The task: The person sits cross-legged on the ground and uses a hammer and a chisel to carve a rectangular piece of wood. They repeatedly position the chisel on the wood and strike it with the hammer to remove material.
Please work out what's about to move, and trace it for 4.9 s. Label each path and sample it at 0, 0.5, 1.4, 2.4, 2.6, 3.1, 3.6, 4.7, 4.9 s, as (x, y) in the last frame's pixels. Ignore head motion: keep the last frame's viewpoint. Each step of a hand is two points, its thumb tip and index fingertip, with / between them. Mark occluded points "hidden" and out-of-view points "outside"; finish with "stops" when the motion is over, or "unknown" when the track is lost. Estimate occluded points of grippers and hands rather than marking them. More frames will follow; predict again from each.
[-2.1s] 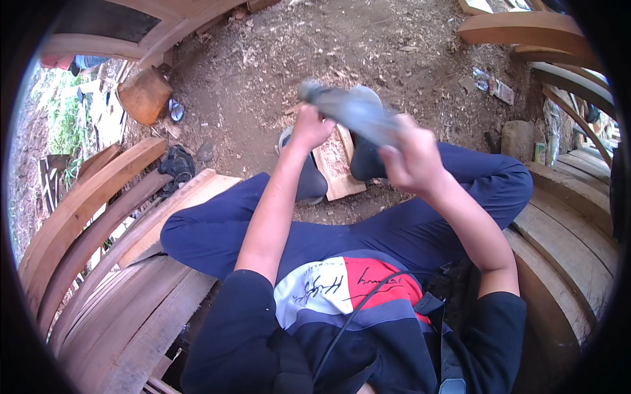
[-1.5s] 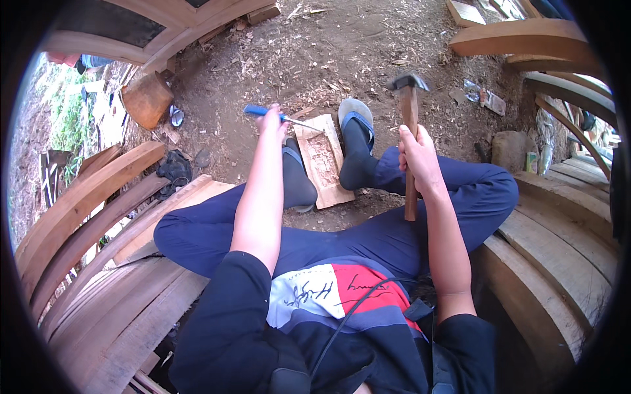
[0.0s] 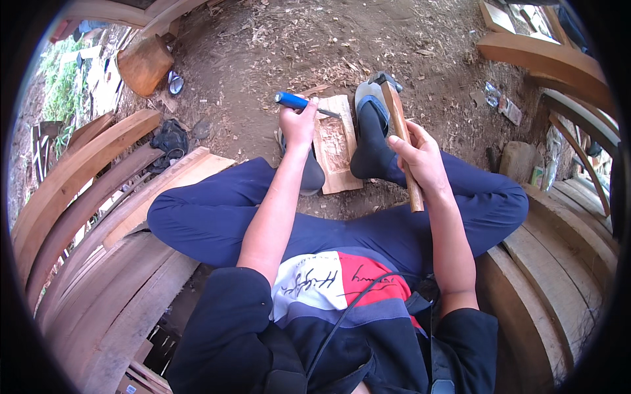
left hand: (314, 100)/(301, 97) (313, 101)/(302, 85) (319, 102)/(303, 79) (317, 101)/(302, 82) (318, 101)/(303, 82) (320, 103)/(304, 80) (319, 103)/(303, 80) (319, 101)/(306, 90) (319, 100)/(306, 90)
right hand: (391, 137)/(397, 124) (406, 142)/(392, 126) (406, 137)/(400, 136) (401, 139)/(400, 138) stops

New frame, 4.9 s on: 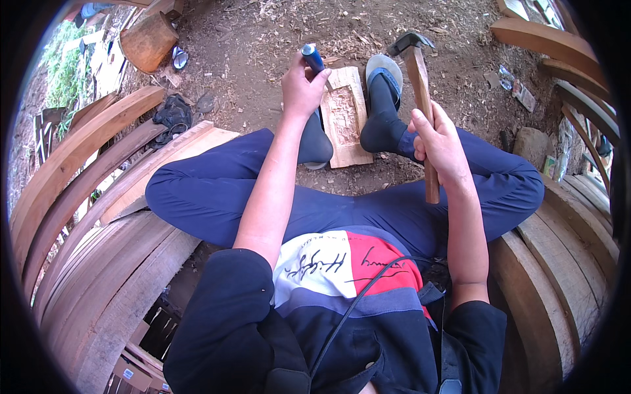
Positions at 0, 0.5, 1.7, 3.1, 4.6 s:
claw hammer with wooden handle: (422, 94) (421, 94) (422, 95) (420, 96) (401, 88)
blue-handled chisel: (317, 65) (316, 64) (318, 65) (318, 65) (322, 77)
left hand: (328, 69)/(314, 58) (328, 69)/(314, 56) (329, 72)/(314, 50) (330, 71)/(313, 50) (335, 81)/(325, 65)
right hand: (415, 109)/(412, 108) (414, 109)/(412, 106) (414, 110)/(412, 106) (413, 110)/(411, 105) (386, 136)/(395, 105)

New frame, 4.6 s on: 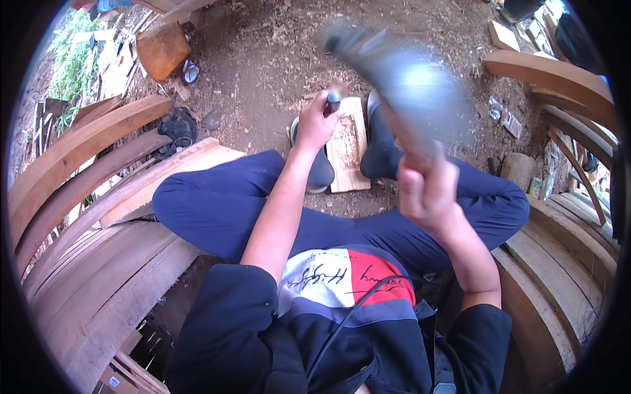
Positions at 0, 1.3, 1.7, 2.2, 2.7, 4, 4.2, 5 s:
claw hammer with wooden handle: (409, 123) (374, 129) (383, 128) (367, 127) (382, 143) (445, 105) (453, 133) (415, 151)
blue-handled chisel: (331, 105) (344, 108) (353, 108) (348, 110) (342, 110) (327, 93) (316, 120) hidden
left hand: (343, 110)/(335, 95) (362, 106)/(349, 97) (366, 112)/(362, 109) (363, 109)/(361, 107) (361, 110)/(357, 111) (324, 68)/(322, 80) (307, 96)/(311, 106) outside/(261, 18)
right hand: (396, 162)/(404, 136) (391, 162)/(395, 151) (392, 173)/(397, 162) (389, 164)/(392, 164) (387, 170)/(391, 166) (451, 148)/(420, 150) (455, 158)/(422, 156) (415, 154)/(408, 155)

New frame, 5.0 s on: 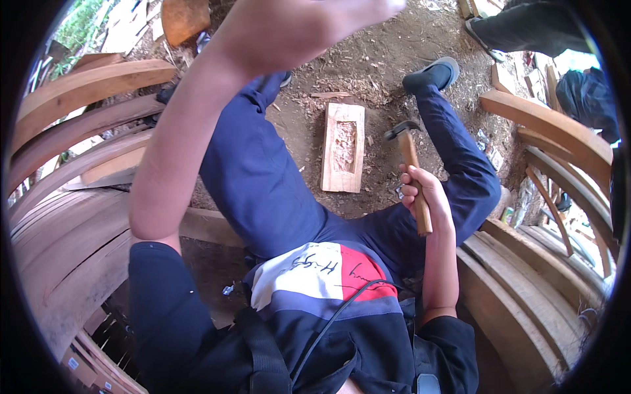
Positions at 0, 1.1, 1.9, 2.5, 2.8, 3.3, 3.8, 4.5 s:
claw hammer with wooden handle: (411, 163) (390, 117) (398, 134) (401, 141) (402, 135) (403, 93) (448, 124) (495, 164)
blue-handled chisel: hidden outside (253, 17) (223, 57) (245, 43) (286, 45) (192, 110) (157, 343)
rectangular wood block with carved recess: (343, 148) (343, 176) (343, 130) (337, 147) stops
left hand: outside/(357, 12) outside outside outside outside/(280, 6) (324, 3)/(313, 15) (227, 61)/(236, 69) (143, 384)/(143, 379)
right hand: (411, 165)/(403, 166) (354, 180)/(345, 144) (356, 142)/(356, 102) (400, 131)/(415, 126) (394, 144)/(410, 139) (388, 95)/(388, 99) (427, 119)/(427, 118) (452, 160)/(458, 148)

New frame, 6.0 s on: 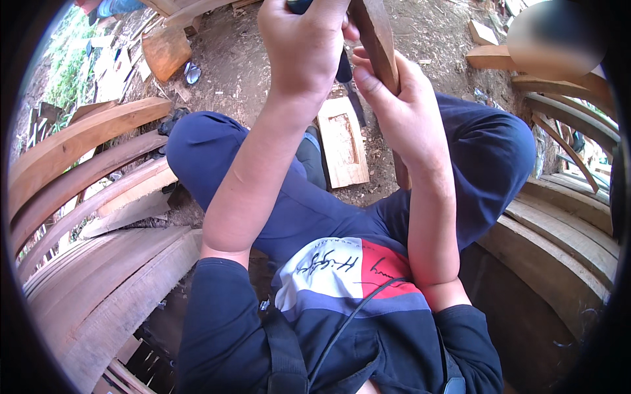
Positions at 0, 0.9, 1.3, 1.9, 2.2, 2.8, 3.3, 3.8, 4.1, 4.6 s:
claw hammer with wooden handle: (383, 59) (386, 65) (375, 98) (373, 121) stops
blue-handled chisel: (335, 49) (323, 74) (334, 93) (324, 92) stops
left hand: outside (340, 80)/(335, 75) (348, 99)/(341, 97) (338, 97)/(330, 96) (335, 96)/(328, 94) (339, 99)/(333, 95) stops
right hand: (353, 71)/(359, 55) (374, 70)/(374, 71) (377, 112)/(382, 110) (373, 133)/(379, 129) (375, 134)/(381, 131) (379, 135)/(382, 131) stops

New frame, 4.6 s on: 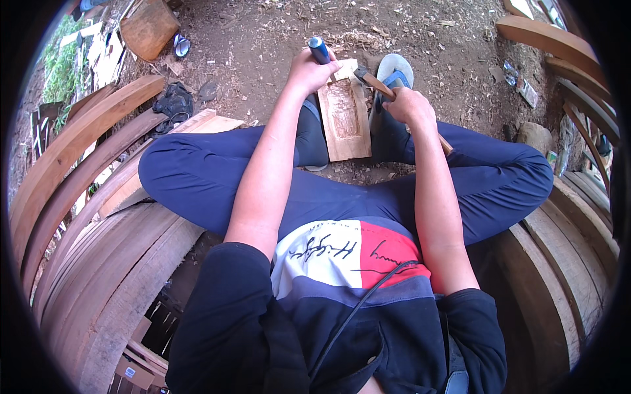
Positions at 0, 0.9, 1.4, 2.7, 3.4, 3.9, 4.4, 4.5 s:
claw hammer with wooden handle: (385, 92) (387, 91) (389, 91) hidden (399, 36) outside (361, 65) (389, 10)
blue-handled chisel: (321, 55) (321, 56) (321, 56) (322, 56) (331, 64) (336, 61) (343, 61) (344, 60)
left hand: (341, 65)/(333, 63) (339, 66)/(331, 64) (340, 65)/(332, 64) (342, 66)/(333, 65) (346, 72)/(339, 69) (347, 71)/(342, 67) stops

